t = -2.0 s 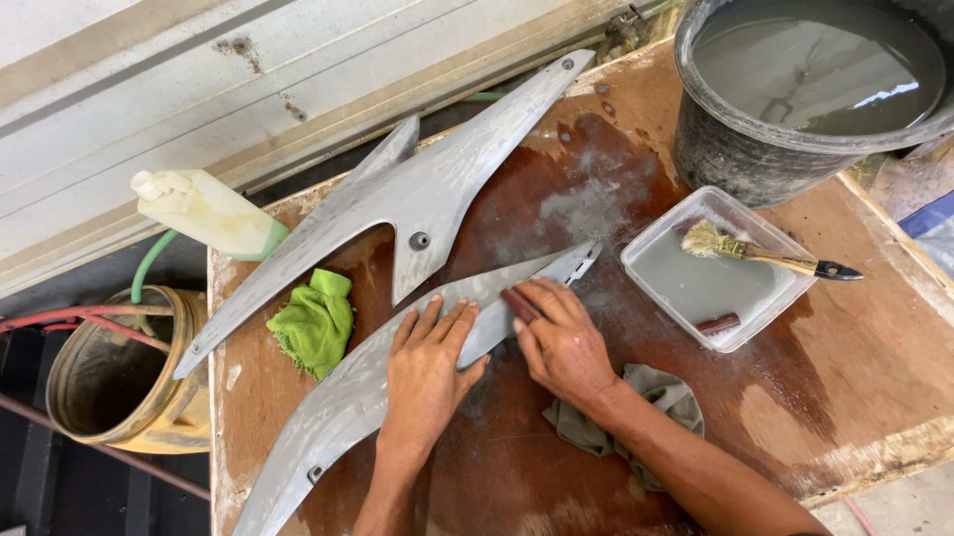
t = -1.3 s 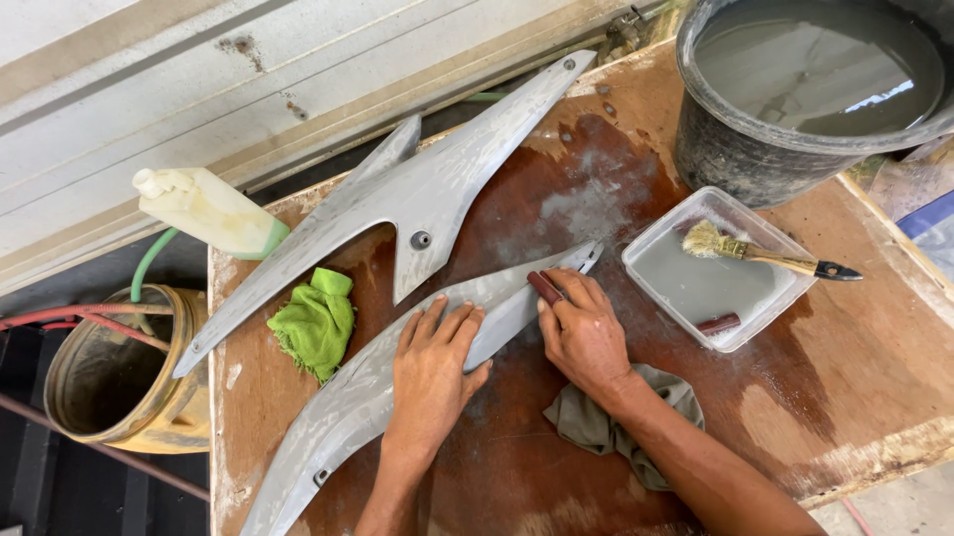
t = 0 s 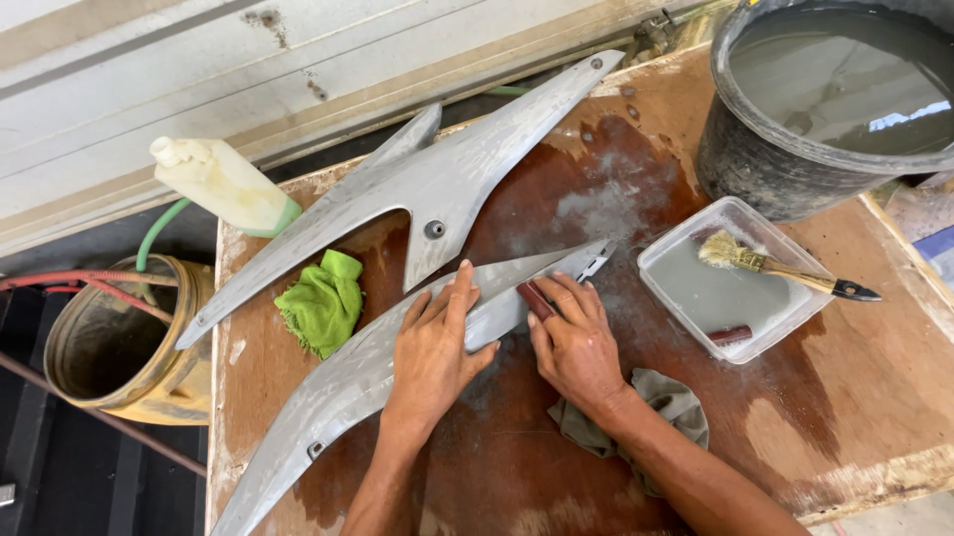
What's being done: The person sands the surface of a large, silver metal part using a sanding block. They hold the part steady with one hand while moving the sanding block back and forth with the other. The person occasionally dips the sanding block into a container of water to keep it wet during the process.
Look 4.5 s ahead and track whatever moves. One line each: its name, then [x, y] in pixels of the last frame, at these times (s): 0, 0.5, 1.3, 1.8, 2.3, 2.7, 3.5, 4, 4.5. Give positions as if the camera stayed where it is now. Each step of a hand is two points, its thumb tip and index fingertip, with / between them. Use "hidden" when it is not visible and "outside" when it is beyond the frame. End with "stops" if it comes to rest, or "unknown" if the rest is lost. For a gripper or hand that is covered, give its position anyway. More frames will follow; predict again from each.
dark red sanding block: [535, 301] [520, 309] [574, 271] [577, 266] [576, 266] [576, 265] [588, 258] [678, 238] [707, 294]
left hand: [491, 344]/[465, 260] [489, 346]/[460, 263] [489, 350]/[477, 280] [501, 360]/[499, 305] [510, 312]/[501, 299] [527, 291]/[514, 266] [565, 260]/[560, 242] [636, 272]/[640, 238] [687, 297]/[664, 302]
right hand: [526, 319]/[532, 324] [512, 327]/[503, 307] [565, 286]/[569, 296] [571, 278]/[575, 287] [570, 279]/[576, 290] [569, 280]/[572, 287] [581, 272]/[580, 280] [667, 252]/[673, 273] [702, 292]/[718, 297]

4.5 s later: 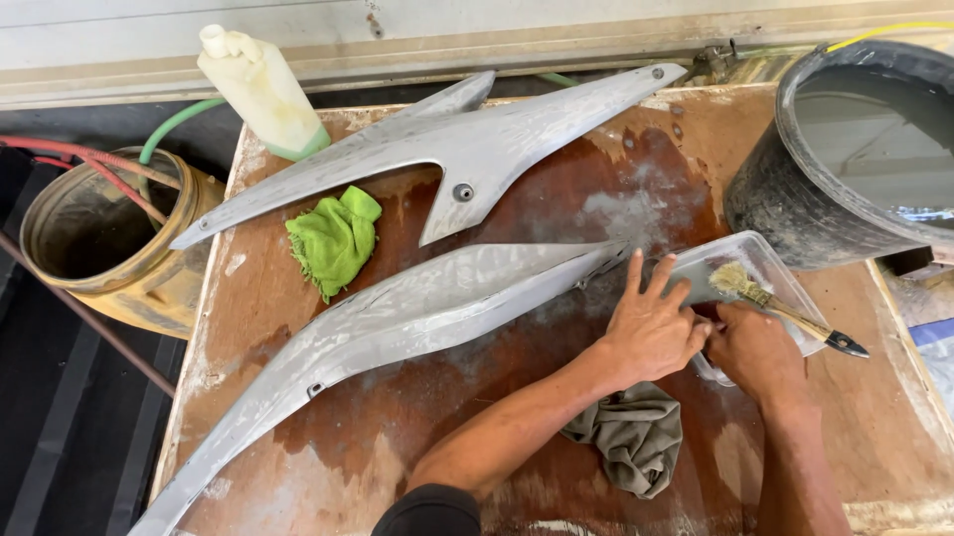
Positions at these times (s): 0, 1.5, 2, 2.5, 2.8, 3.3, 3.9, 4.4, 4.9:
long curved silver panel: [388, 316] [379, 320] [374, 329] [377, 332] [378, 331] [380, 334] [377, 339] stops
dark red sanding block: [714, 329] [542, 283] [523, 275] [514, 283] [516, 283] [518, 285] [547, 274] [532, 284] [551, 268]
left hand: [702, 325]/[674, 326] [465, 255]/[461, 241] [447, 265]/[432, 269] [451, 268]/[436, 274] [471, 310]/[442, 274] [465, 277]/[447, 262] [462, 293]/[443, 266] [464, 306]/[450, 265] [467, 307]/[455, 263]
right hand: [711, 325]/[723, 334] [536, 300]/[545, 306] [510, 288]/[522, 300] [506, 298]/[510, 302] [507, 298]/[508, 291] [510, 301]/[507, 284] [536, 288]/[535, 276] [533, 296]/[525, 270] [542, 282]/[540, 280]

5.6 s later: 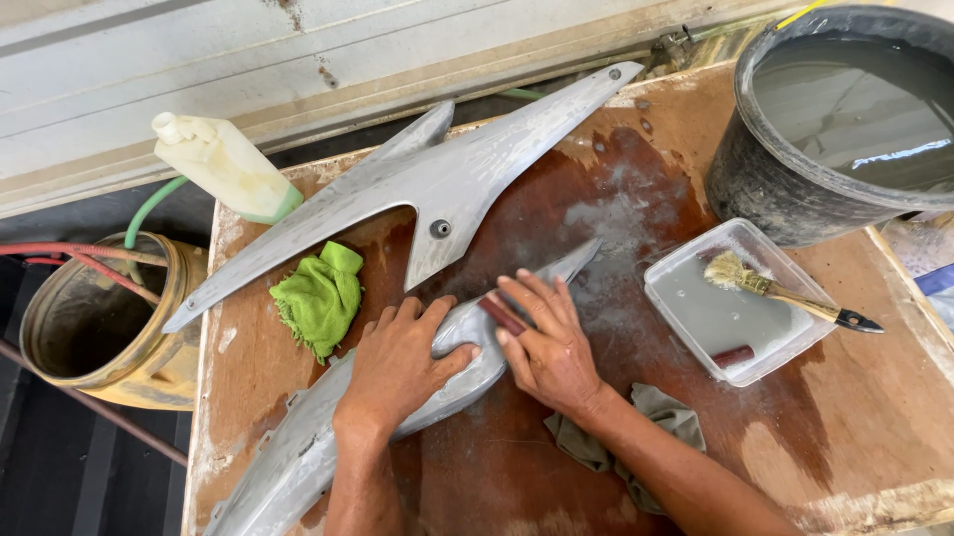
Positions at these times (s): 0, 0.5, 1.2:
dark red sanding block: [502, 314] [544, 289] [581, 274]
right hand: [507, 325]/[497, 296] [543, 304]/[538, 296] [572, 285]/[574, 293]

